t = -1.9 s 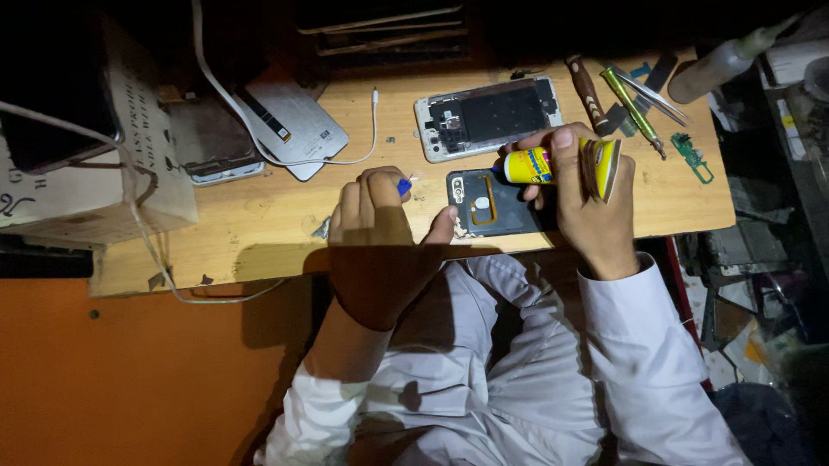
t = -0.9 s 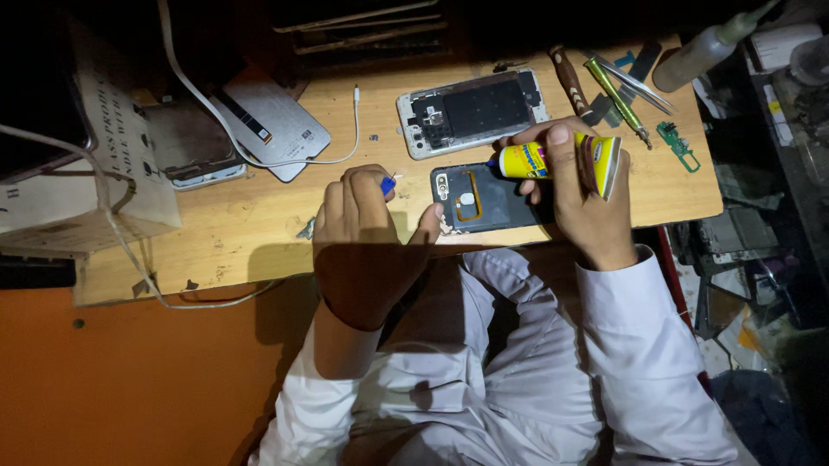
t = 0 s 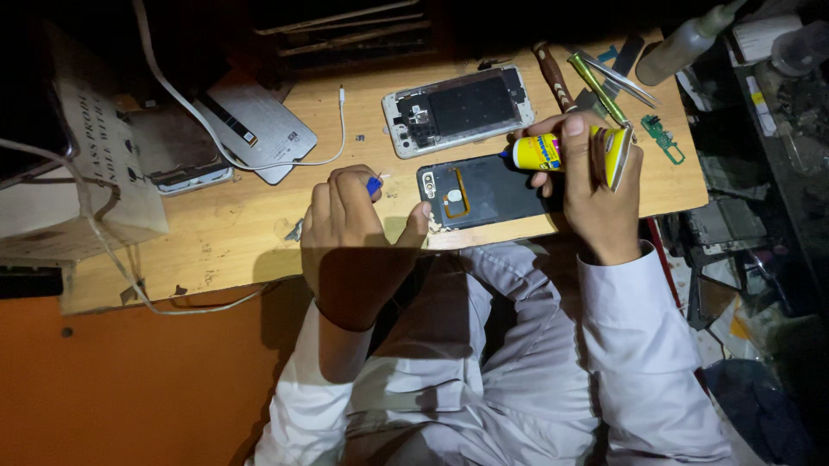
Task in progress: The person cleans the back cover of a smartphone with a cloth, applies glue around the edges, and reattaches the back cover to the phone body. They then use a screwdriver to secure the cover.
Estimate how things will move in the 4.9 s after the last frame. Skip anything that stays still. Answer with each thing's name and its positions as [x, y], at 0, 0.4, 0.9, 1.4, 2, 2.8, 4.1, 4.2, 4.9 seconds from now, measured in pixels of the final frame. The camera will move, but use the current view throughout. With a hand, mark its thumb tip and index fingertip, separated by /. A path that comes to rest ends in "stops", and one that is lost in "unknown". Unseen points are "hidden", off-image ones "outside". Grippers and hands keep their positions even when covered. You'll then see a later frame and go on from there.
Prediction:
yellow T7000 glue tube: [567, 154] [582, 152] [604, 149] [619, 146] [626, 148] [643, 159] [656, 191] [658, 192] [665, 209]
right hand: [572, 115]/[539, 136] [589, 113]/[555, 133] [615, 111]/[577, 129] [633, 108]/[589, 127] [644, 109]/[600, 127] [662, 120]/[613, 140] [674, 156]/[624, 167] [677, 157]/[627, 170] [680, 174]/[631, 185]

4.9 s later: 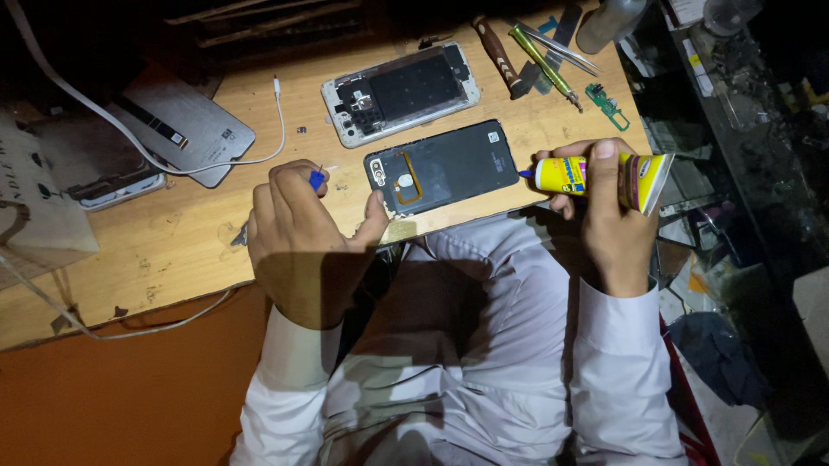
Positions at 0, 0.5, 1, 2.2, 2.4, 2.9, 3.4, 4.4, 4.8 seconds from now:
yellow T7000 glue tube: [598, 177] [616, 186] [448, 209] [408, 160] [409, 163] [409, 175] [415, 186] [425, 205] [436, 209]
left hand: [373, 196]/[316, 179] [371, 193]/[313, 169] [342, 203]/[303, 180] [366, 219]/[307, 184] [367, 218]/[307, 185] [365, 220]/[308, 186] [368, 221]/[307, 187] [363, 222]/[308, 183] [361, 223]/[308, 182]
right hand: [607, 142]/[566, 157] [613, 147]/[563, 164] [433, 173]/[406, 181] [385, 126]/[376, 145] [389, 131]/[380, 151] [392, 137]/[383, 161] [400, 148]/[387, 168] [409, 167]/[397, 187] [419, 170]/[406, 195]

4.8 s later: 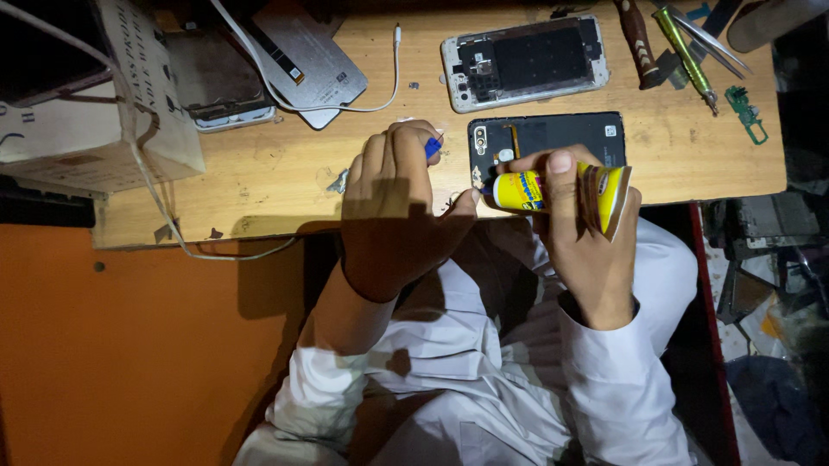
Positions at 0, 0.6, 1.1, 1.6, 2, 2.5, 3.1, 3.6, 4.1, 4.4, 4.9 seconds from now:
yellow T7000 glue tube: [557, 193] [573, 194] [589, 194] [604, 194] [615, 194] [632, 196] [657, 198] [682, 200] [705, 203] [718, 203] [740, 201]
right hand: [556, 148]/[522, 173] [576, 149]/[540, 172] [591, 149]/[555, 171] [607, 149]/[570, 171] [620, 151]/[581, 172] [640, 151]/[597, 172] [669, 156]/[621, 174] [694, 155]/[642, 173] [720, 163]/[672, 176] [737, 164]/[684, 176] [760, 163]/[704, 172]

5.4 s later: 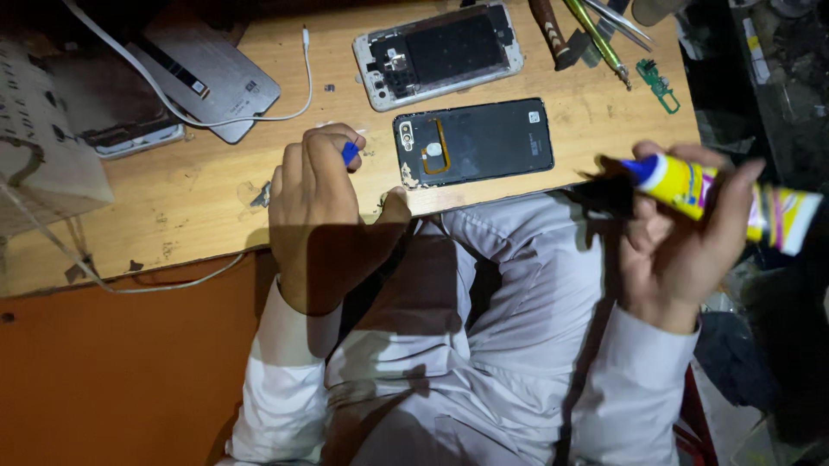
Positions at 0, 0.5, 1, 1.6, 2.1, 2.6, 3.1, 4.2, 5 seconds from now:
yellow T7000 glue tube: [719, 197] [661, 278] [637, 292] [633, 296] [635, 294] [611, 284] [599, 271] [164, 169] [162, 164]
small blue glue cap: [350, 153] [360, 242] [507, 300] [515, 301] [515, 298] [524, 300] [517, 298] [126, 231] [126, 242]
left hand: [398, 192]/[352, 142] [379, 252]/[378, 239] [539, 322]/[528, 298] [542, 323]/[533, 298] [542, 319]/[532, 299] [550, 328]/[549, 306] [531, 320]/[513, 306] [117, 265]/[105, 250] [305, 238]/[296, 208]
right hand: [754, 169]/[688, 159] [671, 306]/[630, 262] [645, 326]/[593, 273] [641, 323]/[587, 272] [637, 324]/[588, 268] [573, 310]/[568, 259] [559, 306]/[548, 262] [577, 265]/[560, 247] [469, 71]/[455, 18]

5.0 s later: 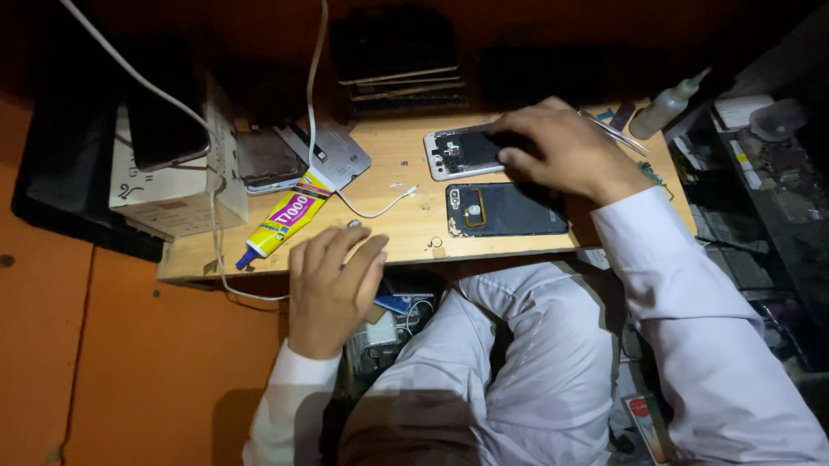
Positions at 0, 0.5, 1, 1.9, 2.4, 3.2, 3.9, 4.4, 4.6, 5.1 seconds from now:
black phone back cover: [506, 210] [506, 210] [506, 210] [519, 314] [586, 323] [624, 220] [573, 158] [548, 158] [549, 159] [545, 169]
white opened phone body: [482, 150] [482, 150] [482, 150] [482, 150] [482, 150] [516, 175] [497, 170] stops
left hand: [379, 261]/[378, 238] [402, 224]/[381, 193] [504, 263]/[482, 203] [532, 367]/[531, 322] [544, 308]/[566, 288] [477, 202]/[497, 135] [445, 100]/[440, 98] [492, 161]/[508, 121] [487, 163]/[507, 132] [481, 165]/[507, 150]
right hand: [505, 160]/[497, 127] [521, 162]/[519, 142] [603, 229]/[608, 209] [581, 306]/[521, 310] [643, 345]/[579, 312] [686, 265]/[637, 224] [614, 173]/[578, 152] [601, 157]/[549, 157] [607, 149]/[547, 154] [591, 158]/[547, 163]

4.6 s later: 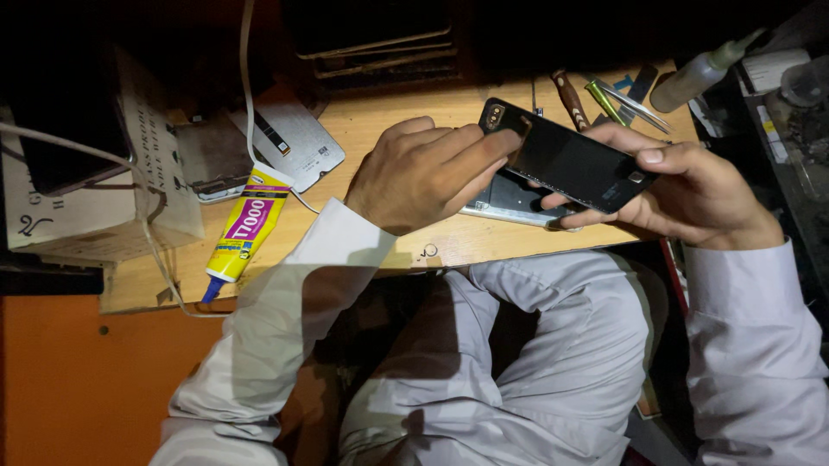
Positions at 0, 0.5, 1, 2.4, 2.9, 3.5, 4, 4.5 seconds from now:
black phone back cover: [563, 155] [559, 165] [562, 161] [538, 155] [526, 151] [514, 157] stops
white opened phone body: [514, 199] [514, 199] [514, 199] [514, 199] [514, 199] [486, 199] [492, 197] [492, 197]
left hand: [491, 170]/[518, 136] [483, 169]/[516, 153] [490, 165]/[498, 146] [501, 168]/[508, 135] [495, 188]/[498, 129] [460, 198]/[468, 113] [446, 153]/[433, 100] [464, 216]/[458, 192]
right hand: [643, 154]/[562, 150] [621, 163]/[561, 160] [638, 99]/[566, 132] [527, 162]/[536, 133] [499, 180]/[503, 166] [505, 219]/[488, 201] [498, 222]/[487, 204] [521, 232]/[490, 213]

